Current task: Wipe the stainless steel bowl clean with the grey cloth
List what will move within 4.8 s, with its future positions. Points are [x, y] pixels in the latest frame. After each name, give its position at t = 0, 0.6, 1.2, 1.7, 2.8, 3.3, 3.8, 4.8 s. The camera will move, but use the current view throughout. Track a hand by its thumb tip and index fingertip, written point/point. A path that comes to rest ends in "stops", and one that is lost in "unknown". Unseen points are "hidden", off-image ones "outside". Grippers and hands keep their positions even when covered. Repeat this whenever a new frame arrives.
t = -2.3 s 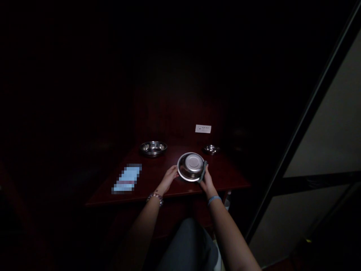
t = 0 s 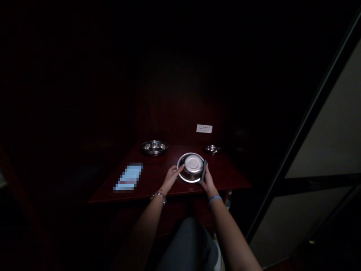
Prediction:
left hand: [185, 166]/[180, 172] [184, 166]/[180, 172] [184, 166]/[180, 173] [184, 167]/[181, 173] [179, 162]/[184, 168] [178, 161]/[183, 169] [178, 163]/[183, 167] [171, 161]/[186, 170]

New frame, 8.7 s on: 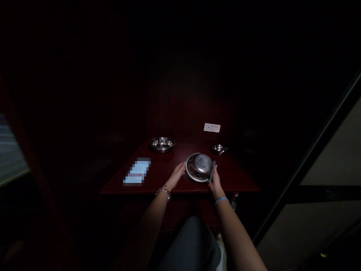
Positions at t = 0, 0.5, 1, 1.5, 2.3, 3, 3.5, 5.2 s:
stainless steel bowl: [200, 167] [197, 167] [196, 171] [199, 167] [197, 169] [194, 167] [190, 168] [190, 171]
grey cloth: [213, 172] [210, 172] [210, 172] [211, 172] [211, 172] [208, 168] [207, 166] [196, 157]
left hand: [187, 162]/[190, 164] [187, 162]/[189, 160] [185, 161]/[189, 163] [188, 163]/[190, 161] [187, 162]/[190, 162] [184, 162]/[186, 164] [180, 161]/[182, 163] [180, 161]/[183, 162]

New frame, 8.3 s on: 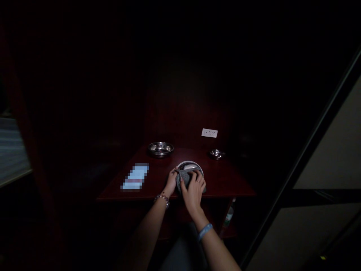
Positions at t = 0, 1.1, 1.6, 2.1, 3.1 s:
grey cloth: [188, 179] [188, 171] [189, 173] [189, 176] [189, 170]
right hand: [184, 179]/[189, 173] [179, 166]/[181, 164] [176, 172]/[177, 168] [183, 180]/[182, 171] [178, 166]/[179, 164]

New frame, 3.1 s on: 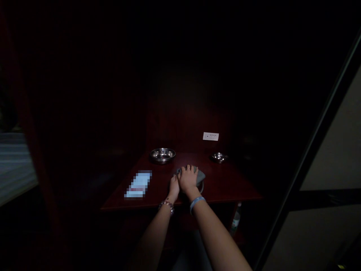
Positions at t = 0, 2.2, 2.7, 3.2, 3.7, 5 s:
stainless steel bowl: [191, 183] [192, 185] [191, 183] [191, 183] [190, 182] [196, 174]
left hand: [181, 173]/[182, 176] [182, 174]/[184, 179] [180, 174]/[184, 179] [181, 175]/[184, 176] [179, 174]/[182, 180] [197, 189]/[195, 189]
right hand: [181, 172]/[182, 170] [188, 188]/[188, 175] [193, 167]/[195, 169] [179, 174]/[180, 171] [198, 170]/[196, 171] unknown

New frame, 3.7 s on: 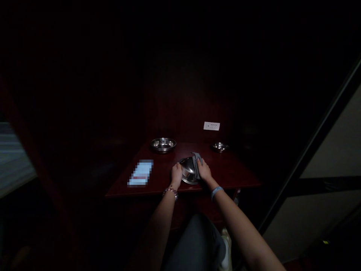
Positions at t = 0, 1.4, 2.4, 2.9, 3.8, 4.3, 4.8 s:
stainless steel bowl: [190, 170] [197, 163] [193, 165] stops
grey cloth: [197, 163] hidden [218, 168] stops
left hand: [180, 162]/[182, 168] [197, 177]/[196, 176] [191, 174]/[186, 157] [185, 166]/[177, 159] [184, 168]/[181, 157] stops

